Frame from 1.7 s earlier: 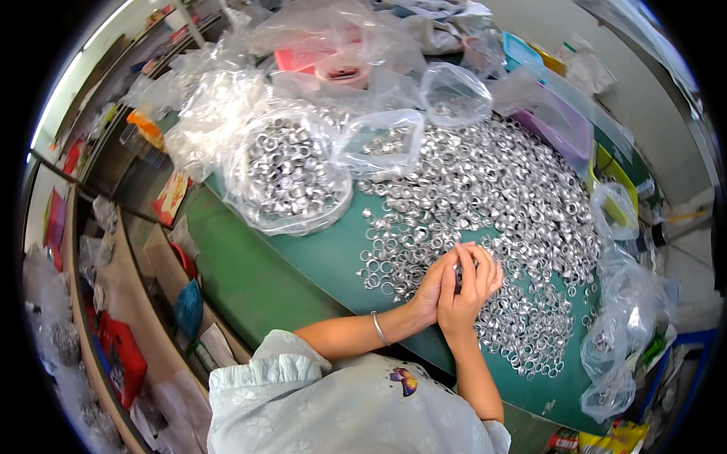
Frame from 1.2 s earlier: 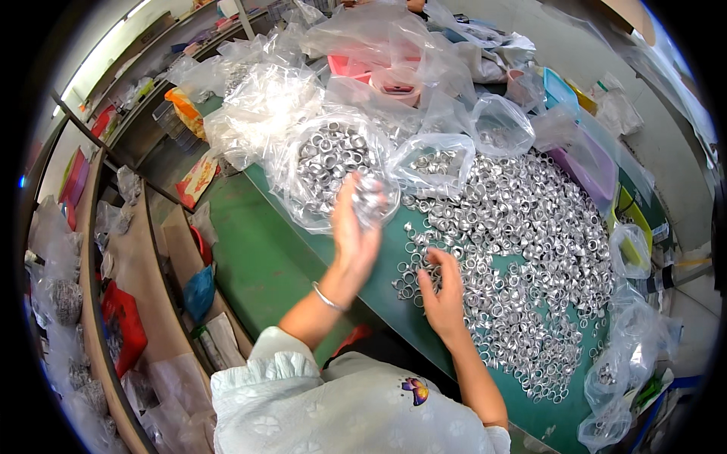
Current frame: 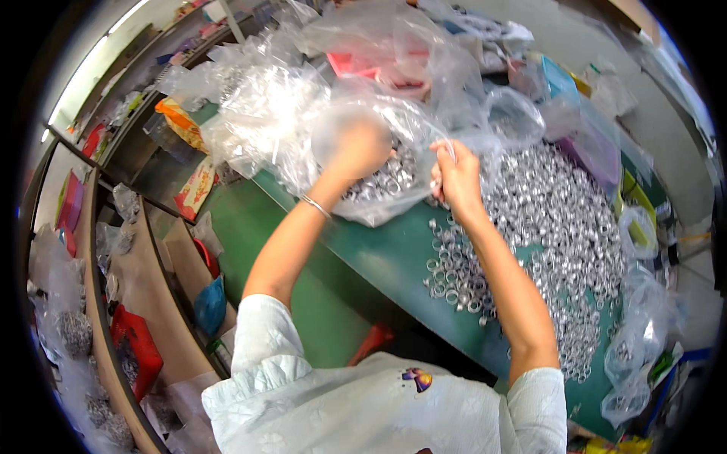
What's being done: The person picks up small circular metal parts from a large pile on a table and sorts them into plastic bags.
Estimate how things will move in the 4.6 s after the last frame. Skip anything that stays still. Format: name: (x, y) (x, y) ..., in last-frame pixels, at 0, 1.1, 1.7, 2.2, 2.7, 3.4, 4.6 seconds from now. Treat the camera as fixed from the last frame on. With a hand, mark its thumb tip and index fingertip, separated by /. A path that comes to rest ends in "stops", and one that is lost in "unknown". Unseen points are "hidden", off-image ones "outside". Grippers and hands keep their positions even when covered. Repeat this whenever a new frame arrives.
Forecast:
clear plastic bag of metal rings: (381, 165) (367, 178) stops
left hand: (391, 153)/(380, 143) (466, 320)/(487, 286) (484, 286)/(502, 265) (481, 317)/(495, 304) (487, 317)/(503, 312) (525, 288)/(542, 281) (545, 289)/(549, 292)
right hand: (443, 151)/(433, 152) (511, 328)/(524, 307) (550, 308)/(555, 297) (501, 348)/(510, 329) (541, 325)/(546, 324) (533, 312)/(538, 314) (581, 364)/(578, 361)

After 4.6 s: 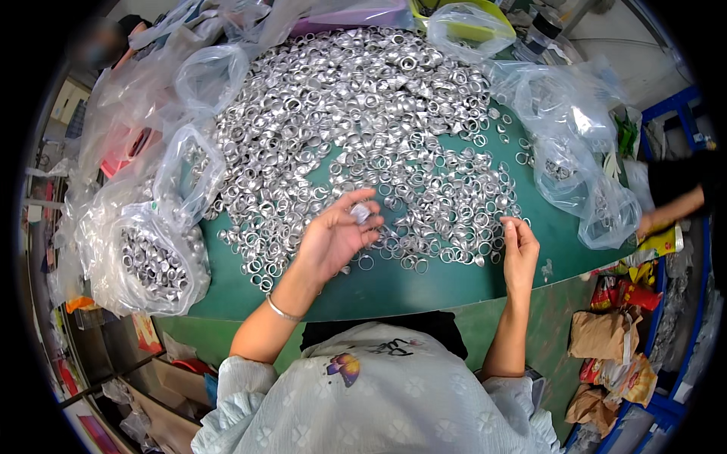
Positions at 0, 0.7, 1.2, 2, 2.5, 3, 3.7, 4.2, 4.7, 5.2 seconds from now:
small bunch of silver metal rings: (361, 213) (419, 256) (435, 264) (459, 256) (464, 244) (449, 253) (427, 260) (421, 279) (416, 289) (407, 281)
silver metal ring: hidden hidden hidden hidden hidden (507, 244) (506, 212) (513, 243) (509, 265) hidden
left hand: (360, 199)/(371, 195) (441, 233)/(451, 225) (459, 246)/(466, 239) (477, 232)/(480, 227) (479, 250)/(478, 236) (465, 259)/(468, 246) (438, 232)/(453, 244) (437, 250)/(446, 258) (432, 262)/(442, 265) (419, 249)/(425, 266)
right hand: (505, 223)/(501, 221) (485, 217)/(477, 221) (504, 202)/(510, 206) (486, 236)/(483, 228) (484, 243)/(482, 240) (505, 247)/(507, 246) (511, 204)/(509, 215) (527, 213)/(513, 229) (494, 257)/(489, 251) (560, 187)/(557, 176)

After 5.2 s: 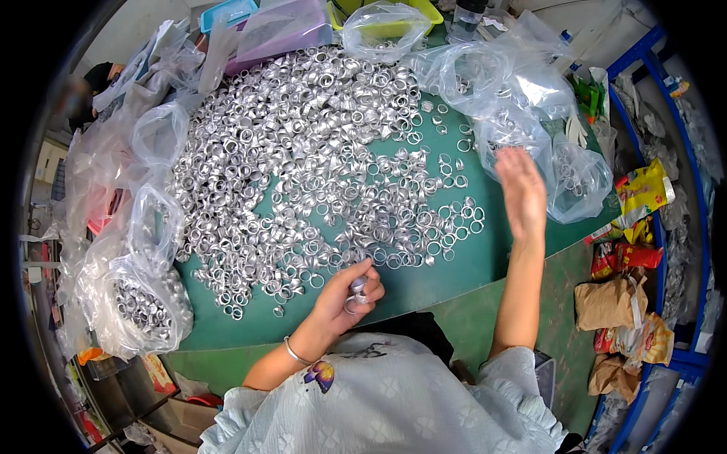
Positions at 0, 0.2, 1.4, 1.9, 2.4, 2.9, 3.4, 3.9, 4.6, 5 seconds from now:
small bunch of silver metal rings: (357, 294) (357, 297) (360, 298) (358, 297) (351, 289) (328, 283) (307, 262) (301, 263) (287, 274) hidden
silver metal ring: hidden hidden (482, 223) (460, 213) (359, 138) (353, 150) (269, 35) hidden hidden hidden
left hand: (364, 261)/(371, 276) (367, 263)/(379, 269) (370, 268)/(382, 268) (367, 267)/(379, 268) (359, 261)/(370, 260) (330, 255)/(345, 254) (307, 232)/(320, 228) (301, 237)/(313, 231) (268, 254)/(279, 249) (139, 295)/(139, 287)
right hand: (512, 167)/(508, 156) (462, 206)/(474, 183) (466, 222)/(474, 221) (464, 209)/(457, 211) (371, 127)/(365, 131) (354, 143)/(345, 146) (269, 28)/(269, 34) (249, 23)/(246, 25) (353, 275)/(344, 269) (361, 291)/(352, 286)

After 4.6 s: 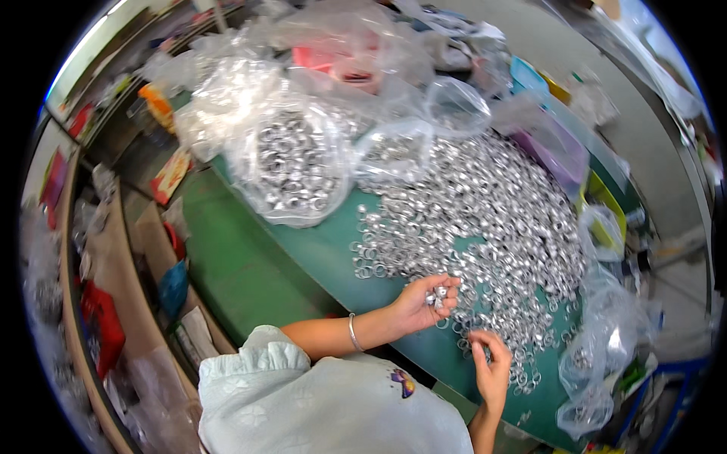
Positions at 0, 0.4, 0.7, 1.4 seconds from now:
left hand: (441, 274)/(452, 281) (308, 157)/(313, 152) (310, 156)/(313, 142) (432, 254)/(448, 247)
right hand: (474, 344)/(473, 335) (458, 355)/(456, 346) (460, 350)/(459, 342) (492, 262)/(492, 259)

